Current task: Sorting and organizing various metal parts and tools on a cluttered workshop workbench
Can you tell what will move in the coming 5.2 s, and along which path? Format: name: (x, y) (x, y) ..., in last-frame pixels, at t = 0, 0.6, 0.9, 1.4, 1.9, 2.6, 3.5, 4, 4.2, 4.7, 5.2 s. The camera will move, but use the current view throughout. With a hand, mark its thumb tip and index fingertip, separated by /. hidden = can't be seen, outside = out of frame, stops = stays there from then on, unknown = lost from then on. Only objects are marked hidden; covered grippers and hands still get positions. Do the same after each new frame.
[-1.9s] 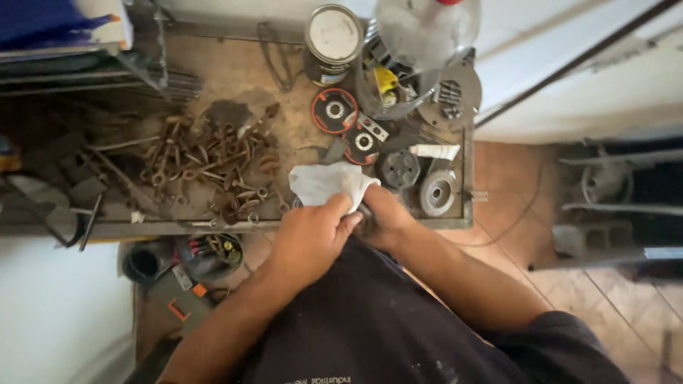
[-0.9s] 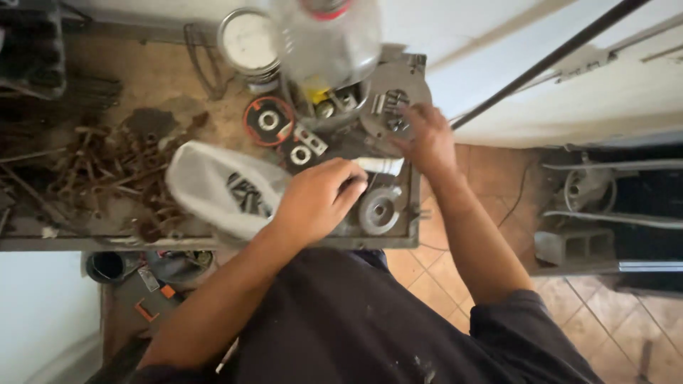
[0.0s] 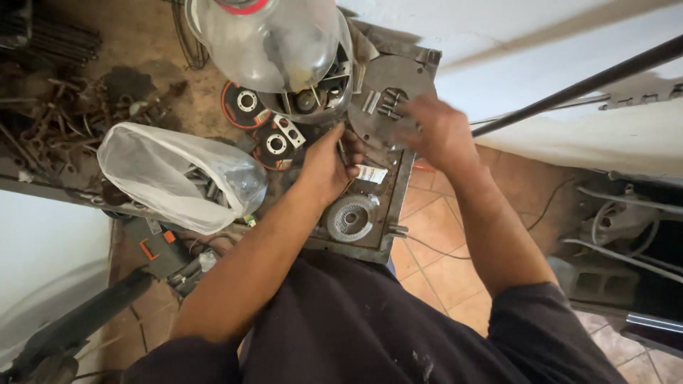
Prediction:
round metal plate with center hole: (393, 100) (393, 100) (393, 100) (393, 100) (393, 100) (389, 103) (373, 77) (374, 77) (374, 78) (380, 115) (374, 130)
bunch of short steel pins: (388, 102) (388, 102) (388, 102) (388, 102) (388, 102) (388, 102) (381, 119) (401, 126) (410, 129) (424, 187) (282, 198)
white squeeze tube: (371, 174) (371, 174) (365, 188) (351, 193) stops
left hand: (342, 125)/(353, 138) (366, 128)/(367, 136) (361, 157)/(352, 160) (355, 147)/(353, 145) (338, 121)/(353, 133) (373, 153)/(370, 125) (369, 122)/(351, 114) (370, 122)/(350, 114) (370, 124)/(350, 117) (378, 157)/(381, 146) (283, 158)/(306, 170)
right hand: (392, 133)/(396, 112) (391, 153)/(397, 145) (378, 192)/(377, 187) (370, 168)/(368, 166) (367, 114)/(370, 94) (425, 100)/(445, 77) (381, 128)/(380, 107) (392, 132)/(390, 110) (386, 135)/(393, 116) (419, 178)/(408, 170) (283, 209)/(275, 198)

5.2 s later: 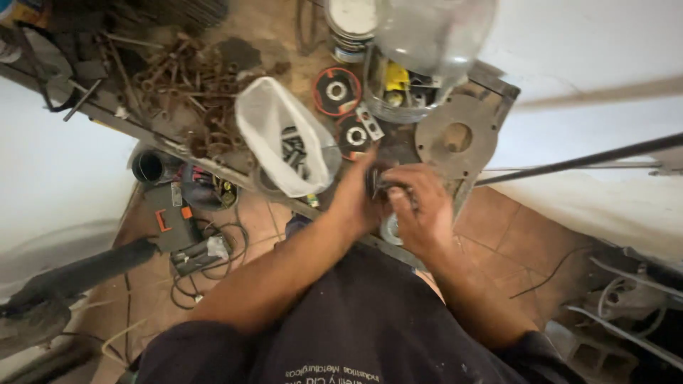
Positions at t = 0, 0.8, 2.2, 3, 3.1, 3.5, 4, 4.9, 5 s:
translucent white plastic bag: (286, 139) (296, 148) outside stops
bunch of short steel pins: (377, 182) (297, 152) hidden hidden hidden hidden hidden hidden hidden
metal T-handle wrench: (82, 99) (82, 99) (82, 99) (82, 99) (82, 99) (80, 108) (66, 124) outside outside
black-rimmed clear visor: (45, 66) (45, 66) (45, 66) (33, 62) outside outside hidden hidden hidden
left hand: (376, 150)/(392, 165) (282, 123)/(290, 114) (181, 118)/(184, 104) (15, 75)/(5, 69) outside outside outside outside outside
right hand: (394, 187)/(386, 177) (333, 152)/(334, 167) (272, 179)/(267, 172) (48, 125)/(41, 108) (64, 121)/(55, 101) (60, 117)/(62, 89) (43, 115)/(33, 97) (49, 136)/(50, 117) (46, 131)/(43, 113)

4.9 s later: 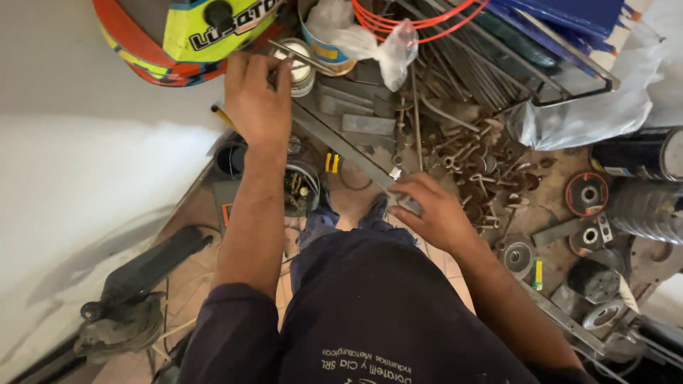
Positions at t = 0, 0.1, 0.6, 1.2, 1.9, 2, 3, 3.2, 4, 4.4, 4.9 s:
bunch of rusty eye bolts: (482, 171) (482, 171) (482, 171) (482, 171) (482, 171) (482, 171) (482, 171) (482, 171) (482, 171) (482, 171) (507, 195)
small handful of rusty eye bolts: hidden hidden hidden hidden (411, 159) (415, 162) (481, 198) (531, 210) (529, 260) (539, 255) (549, 249)
long thin metal rod: (416, 123) (416, 123) (416, 123) (416, 91) (402, 96) (404, 98) (463, 68) stops
left hand: (288, 60)/(277, 70) (287, 60)/(279, 66) (410, 149)/(397, 128) (429, 137)/(417, 86) (427, 141)/(407, 117) (429, 143)/(413, 117) (475, 142)/(480, 170) (532, 236)/(537, 209) (472, 155)/(477, 134) (512, 191)/(489, 131) (511, 205)/(534, 140)
right hand: (391, 211)/(390, 189) (390, 206)/(389, 185) (407, 235)/(408, 213) (445, 247)/(445, 224) (470, 237)/(468, 212) (473, 230)/(472, 205) (507, 215)/(489, 196) (535, 213)/(496, 190) (543, 243)/(528, 240) (546, 242)/(536, 247) (546, 238)/(539, 241)

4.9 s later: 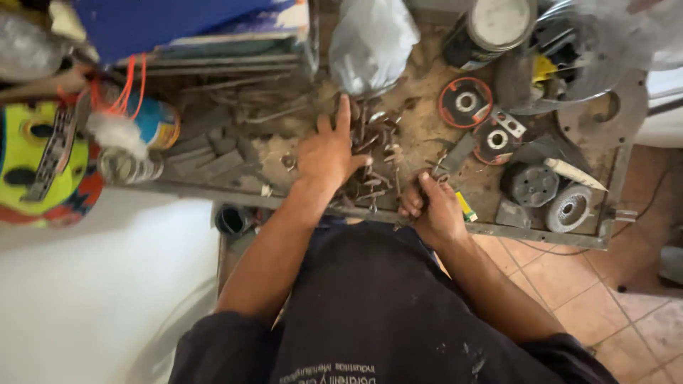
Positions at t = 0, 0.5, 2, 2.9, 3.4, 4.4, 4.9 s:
bunch of rusty eye bolts: (371, 151) (368, 154) (370, 151) (370, 151) (370, 151) (370, 151) (375, 134)
small handful of rusty eye bolts: (429, 183) (417, 184) outside outside hidden hidden hidden
left hand: (369, 162)/(342, 96) (369, 162)/(345, 116) outside outside (287, 168)/(298, 149) (349, 120)/(317, 109) (364, 112)/(358, 105)
right hand: (421, 174)/(413, 181) (432, 165)/(400, 167) (262, 165)/(255, 154) outside/(94, 20) (408, 147)/(413, 123) (404, 133)/(413, 118) (456, 119)/(462, 100)

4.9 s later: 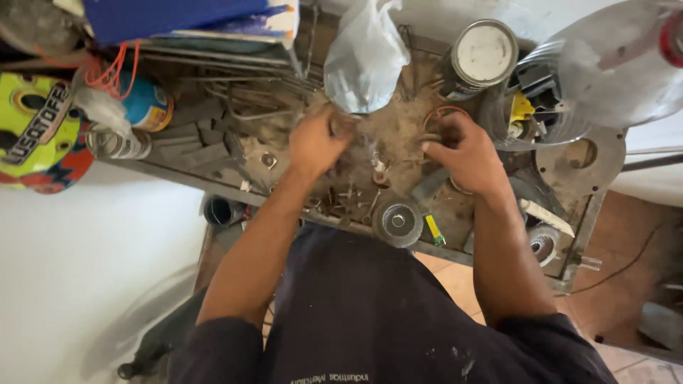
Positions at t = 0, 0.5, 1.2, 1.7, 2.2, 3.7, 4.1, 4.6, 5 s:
bunch of rusty eye bolts: (350, 149) (348, 110) (249, 178) (254, 165) (250, 167) (279, 165) (248, 184) (177, 191) (137, 214)
left hand: (341, 126)/(338, 118) (347, 112)/(351, 117) (226, 154)/(263, 159) (248, 126)/(278, 127) (244, 151)/(259, 145) (252, 144)/(282, 135) (210, 165)/(245, 165) (147, 173)/(183, 167) (122, 192)/(170, 179)
right hand: (424, 147)/(434, 130) (408, 110)/(430, 91) (339, 169)/(333, 142) (328, 147)/(338, 131) (325, 215)/(312, 169) (381, 200)/(367, 178) (383, 182)/(384, 161) (194, 172)/(204, 147) (108, 255)/(122, 175)

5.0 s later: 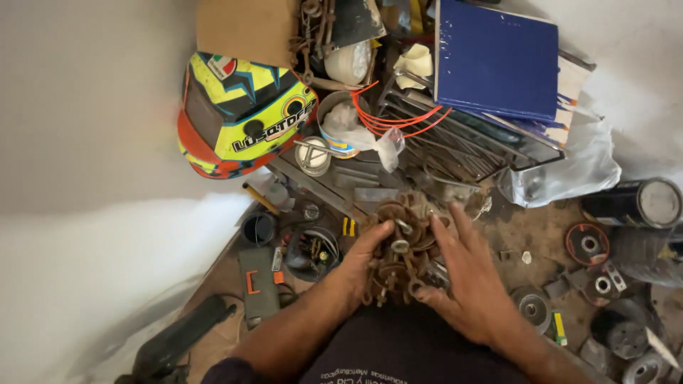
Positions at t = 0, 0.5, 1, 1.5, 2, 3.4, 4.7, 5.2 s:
bunch of rusty eye bolts: (403, 251) (365, 142) outside outside (359, 5) outside (365, 10) hidden
brown cardboard sheet: (245, 30) (245, 30) (245, 30) (245, 30) (245, 30) outside outside hidden
left hand: (393, 226)/(419, 224) (361, 111)/(320, 102) outside outside outside outside (312, 77)/(303, 56) (530, 249)/(537, 244)
right hand: (420, 291)/(436, 218) (387, 167)/(409, 90) (339, 1)/outside outside outside outside (461, 149)/(486, 98) (457, 321)/(472, 295)

